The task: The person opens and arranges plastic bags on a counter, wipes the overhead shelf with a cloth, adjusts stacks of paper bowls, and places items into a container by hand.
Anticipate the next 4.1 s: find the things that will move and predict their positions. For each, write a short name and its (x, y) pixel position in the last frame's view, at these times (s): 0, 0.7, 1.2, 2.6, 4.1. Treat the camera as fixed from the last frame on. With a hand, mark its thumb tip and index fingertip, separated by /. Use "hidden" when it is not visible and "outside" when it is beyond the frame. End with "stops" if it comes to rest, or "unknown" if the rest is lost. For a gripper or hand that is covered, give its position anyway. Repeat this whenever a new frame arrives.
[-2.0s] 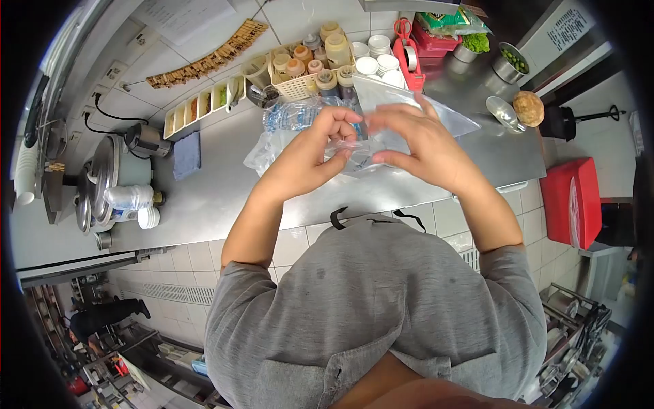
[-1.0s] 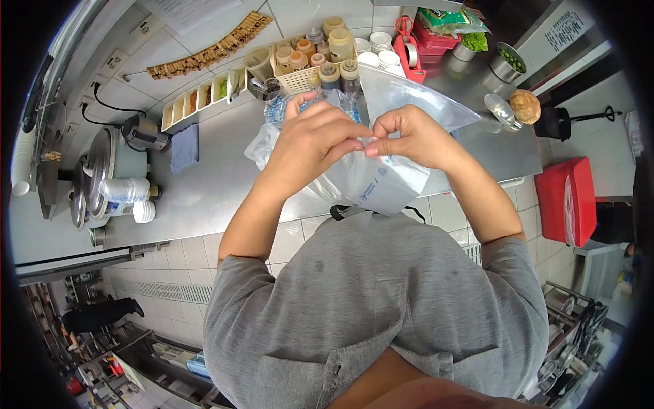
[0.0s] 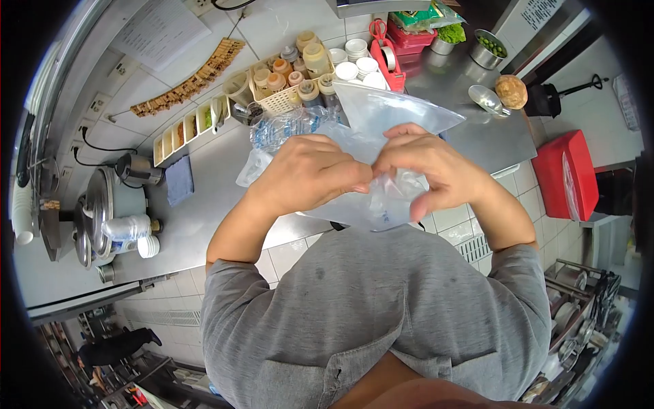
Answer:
clear plastic bag with blue logo: (372, 194) (391, 126) (399, 131) (395, 116) (395, 116)
crumpled clear plastic bag: (252, 168) (252, 168) (252, 168) (294, 142) (387, 182)
left hand: (364, 191)/(359, 180) (342, 105)/(359, 106) (308, 127)/(297, 121) (265, 129)/(253, 114) (320, 138)/(358, 125)
right hand: (394, 200)/(391, 177) (420, 130)/(410, 123) (417, 148)/(416, 147) (315, 152)/(318, 147) (469, 146)/(456, 141)

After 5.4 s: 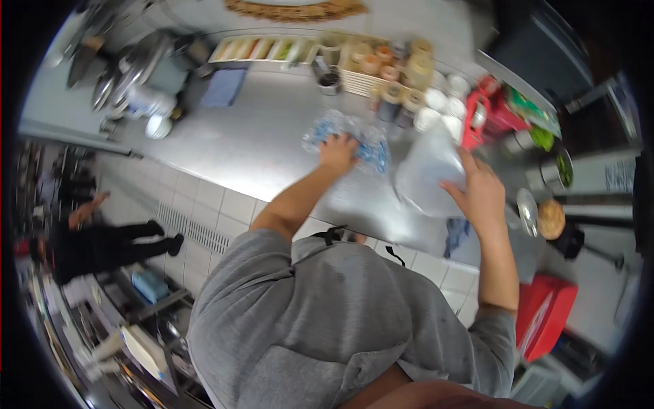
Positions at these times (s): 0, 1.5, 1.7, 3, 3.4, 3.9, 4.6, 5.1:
cone-shaped bundle of clear plastic bags: (431, 174) (172, 83) stops
blue-printed plastic wrapper: (349, 140) (187, 185) (185, 163) (396, 328) (490, 330) (512, 309) (542, 303) (542, 276)
left hand: (356, 161)/(355, 146) (177, 197)/(175, 190) (171, 178)/(171, 167) (388, 359)/(403, 345) (478, 320)/(480, 315) (521, 313)/(531, 309) (549, 308)/(552, 303) (548, 278)/(552, 275)
right hand: (448, 181)/(463, 151) (147, 74)/(157, 62) (141, 133)/(140, 111) (354, 346)/(365, 331) (499, 367)/(494, 363) (516, 320)/(520, 314) (542, 307)/(548, 304) (547, 289)/(558, 281)

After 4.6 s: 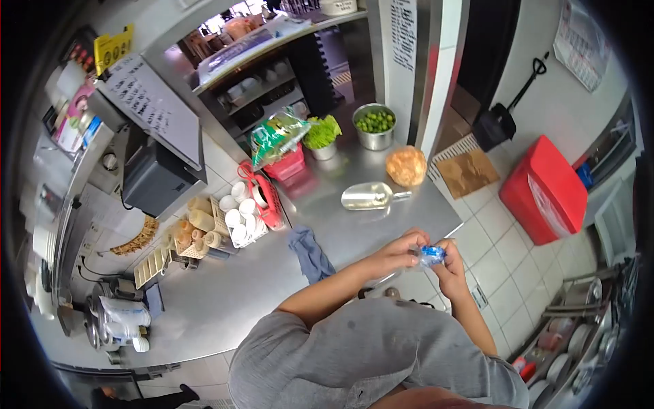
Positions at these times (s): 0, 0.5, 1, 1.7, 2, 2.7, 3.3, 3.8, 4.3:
blue-printed plastic wrapper: (430, 256) (392, 243) (454, 255) (390, 256) (342, 279) (196, 285) (59, 203) (31, 210) (54, 184)
blue wiping cloth: (310, 255) (310, 255) (314, 264) (358, 261) (277, 295) (194, 296) (72, 258) (101, 209) (121, 217)
clear plastic container with red label: hidden hidden hidden (51, 199) (51, 199) (51, 199) (53, 202) (35, 197) (43, 169)
left hand: (418, 264)/(422, 252) (385, 242)/(381, 237) (312, 245)/(300, 235) (365, 270)/(363, 252) (273, 296)/(263, 286) (149, 299)/(158, 291) (50, 243)/(52, 242) (65, 188)/(70, 187) (68, 210)/(67, 201)
right hand: (426, 263)/(430, 252) (388, 255)/(394, 233) (456, 250)/(457, 241) (389, 245)/(386, 242) (326, 267)/(332, 274) (182, 273)/(181, 263) (46, 213)/(44, 193) unknown

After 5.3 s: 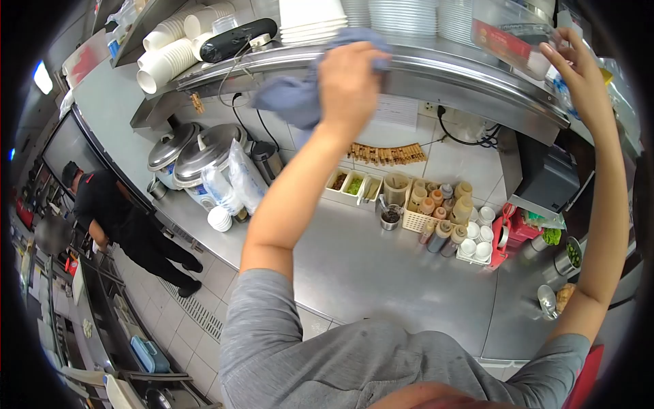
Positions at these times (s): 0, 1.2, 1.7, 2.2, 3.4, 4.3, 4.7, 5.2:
blue-printed plastic wrapper: (564, 94) (320, 17) (261, 74) hidden hidden hidden hidden hidden
blue wiping cloth: (312, 87) (329, 258) stops
short stack of white paper bowls: (313, 18) (302, 8) (257, 28) (209, 82) (153, 45) (151, 48) hidden hidden
left hand: (375, 66)/(381, 57) (297, 182)/(305, 165) (221, 88)/(193, 42) (173, 134)/(138, 93) (138, 54)/(133, 46) (141, 62)/(143, 58) (129, 77)/(133, 69) (260, 35)/(253, 32)
right hand: (546, 49)/(551, 38) outside (266, 69)/(242, 69) (201, 125)/(192, 128) (160, 89)/(152, 85) (165, 97)/(155, 91) (168, 137)/(163, 135) (216, 195)/(211, 189)

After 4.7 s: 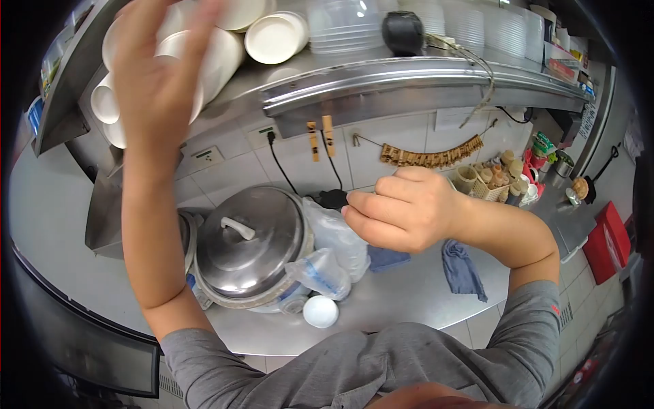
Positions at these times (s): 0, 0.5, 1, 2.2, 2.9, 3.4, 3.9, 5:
blue-printed plastic wrapper: hidden hidden hidden (534, 243) (526, 248) (545, 187) (469, 46) (450, 28)
blue wiping cloth: (462, 269) (462, 269) (462, 269) (462, 269) (462, 269) (462, 269) (454, 267) (422, 280)
left hand: (205, 5)/outside (467, 38)/(443, 29) unknown
right hand: (369, 214)/(360, 213) (516, 241)/(516, 237) unknown

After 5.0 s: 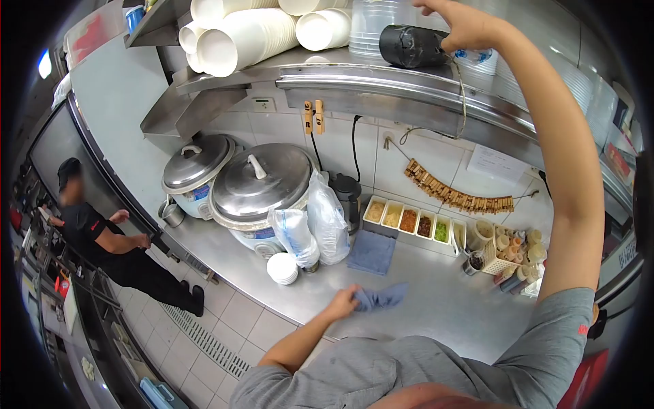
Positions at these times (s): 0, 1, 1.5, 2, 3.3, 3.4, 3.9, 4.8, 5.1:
blue-printed plastic wrapper: (472, 54) (502, 66) hidden hidden hidden hidden hidden (637, 205) hidden
blue wiping cloth: (379, 298) (342, 59) (492, 80) (571, 126) (286, 263) (288, 246) (381, 223) (596, 155) (585, 144)
clear plastic container with red label: (621, 162) (621, 162) (621, 162) (621, 162) (621, 162) (621, 162) (621, 162) (631, 177) hidden
black portable speaker: (416, 46) (456, 31) (549, 75) (583, 95) (415, 45) (413, 45) (430, 49) stops
left hand: (356, 303)/(361, 292) (368, 54)/(355, 59) (472, 72)/(470, 60) (550, 124)/(552, 119) (270, 264)/(292, 255) (271, 250)/(292, 240) (371, 193)/(401, 182) (616, 172)/(609, 162) (613, 164)/(605, 157)
right hand: (448, 43)/(426, 17) (479, 65)/(458, 17) (544, 86)/(549, 42) (571, 127)/(587, 87) (450, 67)/(424, 39) (447, 66)/(420, 36) (470, 237)/(475, 234) unknown

